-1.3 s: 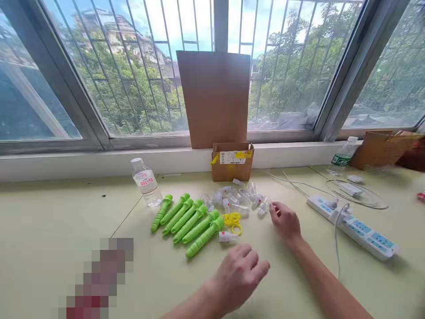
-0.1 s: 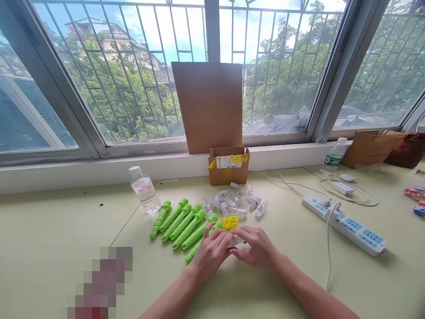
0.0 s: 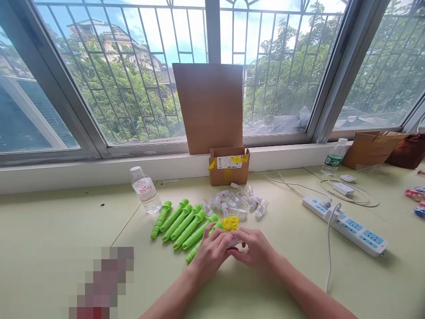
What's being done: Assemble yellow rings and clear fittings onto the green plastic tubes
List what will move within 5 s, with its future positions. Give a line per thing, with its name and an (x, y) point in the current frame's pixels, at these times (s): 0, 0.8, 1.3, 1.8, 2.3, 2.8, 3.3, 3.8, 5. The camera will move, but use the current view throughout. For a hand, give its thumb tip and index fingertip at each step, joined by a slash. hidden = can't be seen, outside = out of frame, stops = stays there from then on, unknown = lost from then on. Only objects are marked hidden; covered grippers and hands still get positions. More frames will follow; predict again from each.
green plastic tube: (198, 247) (198, 247) (206, 240) (215, 246) stops
yellow plastic ring: (236, 234) (236, 234) (236, 234) (236, 234) (238, 235) (243, 228) (242, 233) (240, 235) (235, 232)
clear fitting with white and red cap: (236, 241) (234, 237) (246, 221) (249, 219) hidden hidden hidden hidden hidden
left hand: (234, 247)/(236, 239) (226, 239)/(230, 234) (216, 233)/(217, 226) (228, 244)/(230, 232) (229, 243)/(230, 232) (228, 244)/(231, 232) (230, 245)/(233, 232) (232, 247)/(236, 234) (231, 242)/(232, 226)
right hand: (233, 250)/(230, 242) (232, 243)/(230, 235) (242, 226)/(242, 220) (244, 222)/(246, 218) (239, 237)/(236, 235) (244, 225)/(241, 228) (241, 225)/(238, 226) (241, 226)/(238, 227) (237, 237)/(236, 235)

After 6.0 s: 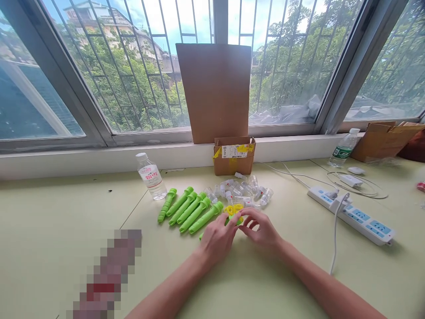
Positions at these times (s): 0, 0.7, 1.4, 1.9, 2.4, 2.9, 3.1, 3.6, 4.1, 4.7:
right hand: (241, 227)/(238, 218) (241, 227)/(238, 214) (242, 220)/(240, 218) (242, 225)/(239, 220) (240, 225)/(237, 220) (240, 228)/(237, 223) (240, 229)/(236, 223) (237, 234)/(237, 222) (237, 233)/(239, 230) (235, 231)/(239, 231)

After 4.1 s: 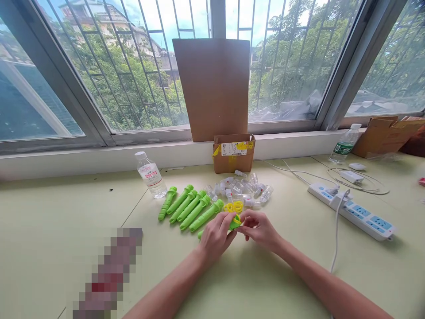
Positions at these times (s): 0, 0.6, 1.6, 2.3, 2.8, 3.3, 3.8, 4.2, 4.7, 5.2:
right hand: (237, 229)/(239, 226) (236, 228)/(240, 228) (236, 228)/(236, 213) (236, 227)/(242, 219) (236, 227)/(243, 225) (237, 222)/(238, 224) stops

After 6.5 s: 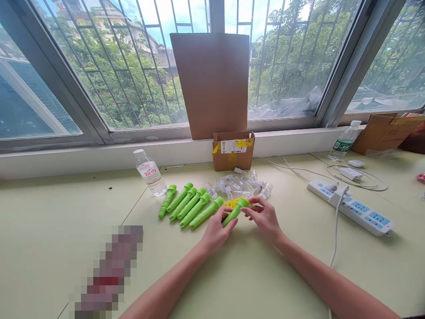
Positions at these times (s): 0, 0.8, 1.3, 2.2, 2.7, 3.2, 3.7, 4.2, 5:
left hand: (238, 219)/(234, 215) (239, 220)/(235, 218) (238, 220)/(236, 219) (237, 221)/(235, 219) (237, 223)/(234, 219) (236, 222)/(234, 220) (237, 220)/(234, 219) (235, 217)/(231, 216) (232, 212)/(235, 217)

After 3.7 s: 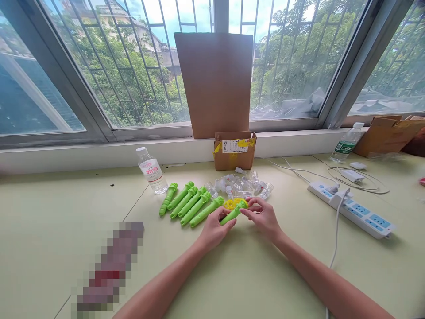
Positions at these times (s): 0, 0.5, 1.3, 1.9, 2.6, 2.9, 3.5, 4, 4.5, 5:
left hand: (237, 220)/(233, 218) (235, 216)/(231, 215) (232, 212)/(235, 216) (236, 219)/(231, 217) (236, 215)/(236, 221) (236, 216)/(234, 217) (238, 218)/(234, 224) (237, 217)/(237, 223) (233, 213)/(236, 221) (236, 218)/(230, 218)

